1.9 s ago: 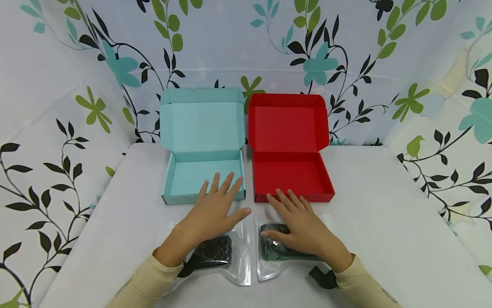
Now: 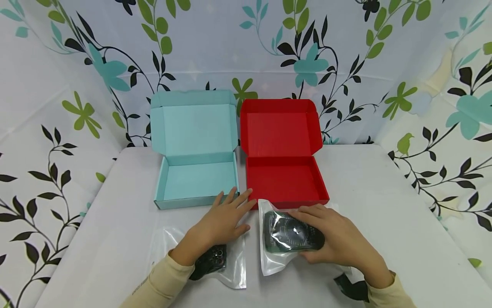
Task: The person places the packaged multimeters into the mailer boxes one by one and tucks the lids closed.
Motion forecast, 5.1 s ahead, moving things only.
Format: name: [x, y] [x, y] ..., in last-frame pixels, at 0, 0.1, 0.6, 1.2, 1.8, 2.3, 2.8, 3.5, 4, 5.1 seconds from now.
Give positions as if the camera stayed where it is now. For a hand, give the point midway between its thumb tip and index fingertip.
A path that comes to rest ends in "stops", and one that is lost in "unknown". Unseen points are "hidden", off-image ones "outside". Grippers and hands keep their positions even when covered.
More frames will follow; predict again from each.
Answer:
red mailer box: [283, 156] [283, 156] [283, 156] [283, 156] [283, 159] [283, 162] [284, 166] [287, 172] [287, 174] [289, 177]
green multimeter in plastic pouch: [298, 234] [299, 232] [295, 224] [289, 213] [295, 207] [297, 205] [299, 202] [299, 200] [294, 200] [293, 200]
left hand: [249, 213] [249, 215] [249, 217] [246, 217] [249, 221] [249, 224] [249, 229] [247, 236] [245, 241] [243, 246]
right hand: [290, 234] [291, 232] [287, 223] [279, 212] [286, 207] [287, 205] [289, 202] [288, 199] [284, 198] [283, 199]

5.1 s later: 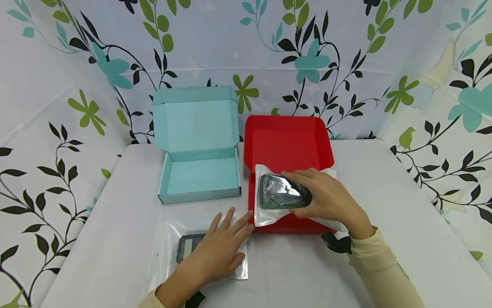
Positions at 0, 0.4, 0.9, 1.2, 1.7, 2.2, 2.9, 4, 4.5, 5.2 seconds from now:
green multimeter in plastic pouch: [294, 194] [292, 195] [291, 196] [289, 197] [288, 199] [288, 198] [287, 200] [285, 203] stops
right hand: [284, 194] [283, 194] [281, 196] [279, 197] [278, 199] [278, 199] [277, 200] [274, 203] stops

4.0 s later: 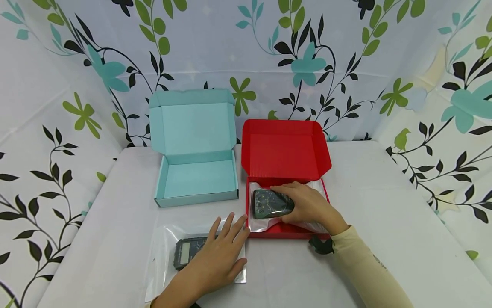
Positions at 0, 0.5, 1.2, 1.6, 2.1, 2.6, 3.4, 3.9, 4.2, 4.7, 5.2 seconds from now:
right hand: [272, 205] [272, 206] [273, 206] [277, 194] [308, 164] [316, 159] [323, 154] [324, 153] [326, 153] stops

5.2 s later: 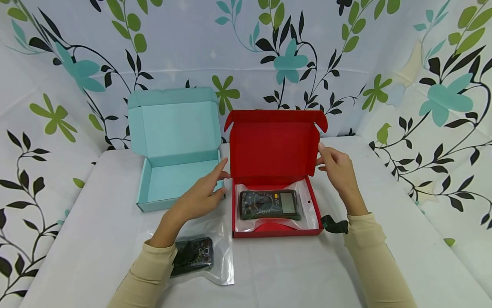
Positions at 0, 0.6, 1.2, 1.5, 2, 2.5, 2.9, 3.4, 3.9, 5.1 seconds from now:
red mailer box: [274, 176] [275, 178] [275, 181] [275, 182] [276, 184] [276, 186] [278, 189] [279, 192] [279, 194] [278, 198]
left hand: [223, 173] [225, 172] [227, 172] [228, 173] [228, 173] [231, 173] [233, 169] [233, 171] [234, 174] [232, 177]
right hand: [312, 149] [314, 148] [315, 154] [314, 152] [316, 157] [317, 160] [321, 164] [319, 164] [320, 167] [321, 176]

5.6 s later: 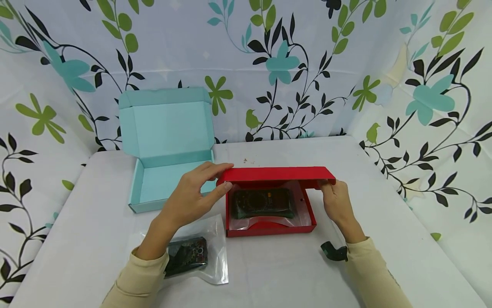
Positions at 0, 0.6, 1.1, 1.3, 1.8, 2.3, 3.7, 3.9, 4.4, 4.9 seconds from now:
left hand: [228, 177] [228, 181] [228, 184] [227, 186] [228, 190] [227, 195] [227, 206] [227, 207] [228, 215] [225, 221]
right hand: [313, 178] [311, 177] [316, 182] [321, 183] [331, 186] [328, 189] [326, 199] [326, 201] [324, 204] [322, 207]

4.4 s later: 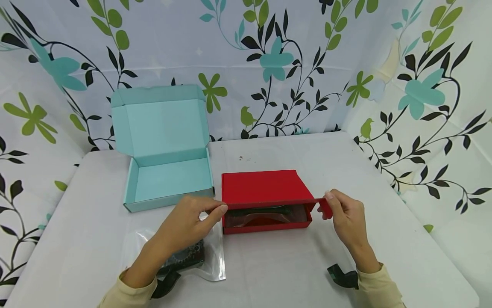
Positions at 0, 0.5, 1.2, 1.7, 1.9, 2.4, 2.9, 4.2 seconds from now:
left hand: [224, 212] [221, 218] [221, 221] [222, 223] [221, 226] [222, 228] [222, 228] [222, 235]
right hand: [319, 200] [317, 202] [314, 205] [312, 209] [312, 212] [312, 215] [310, 215] [308, 221]

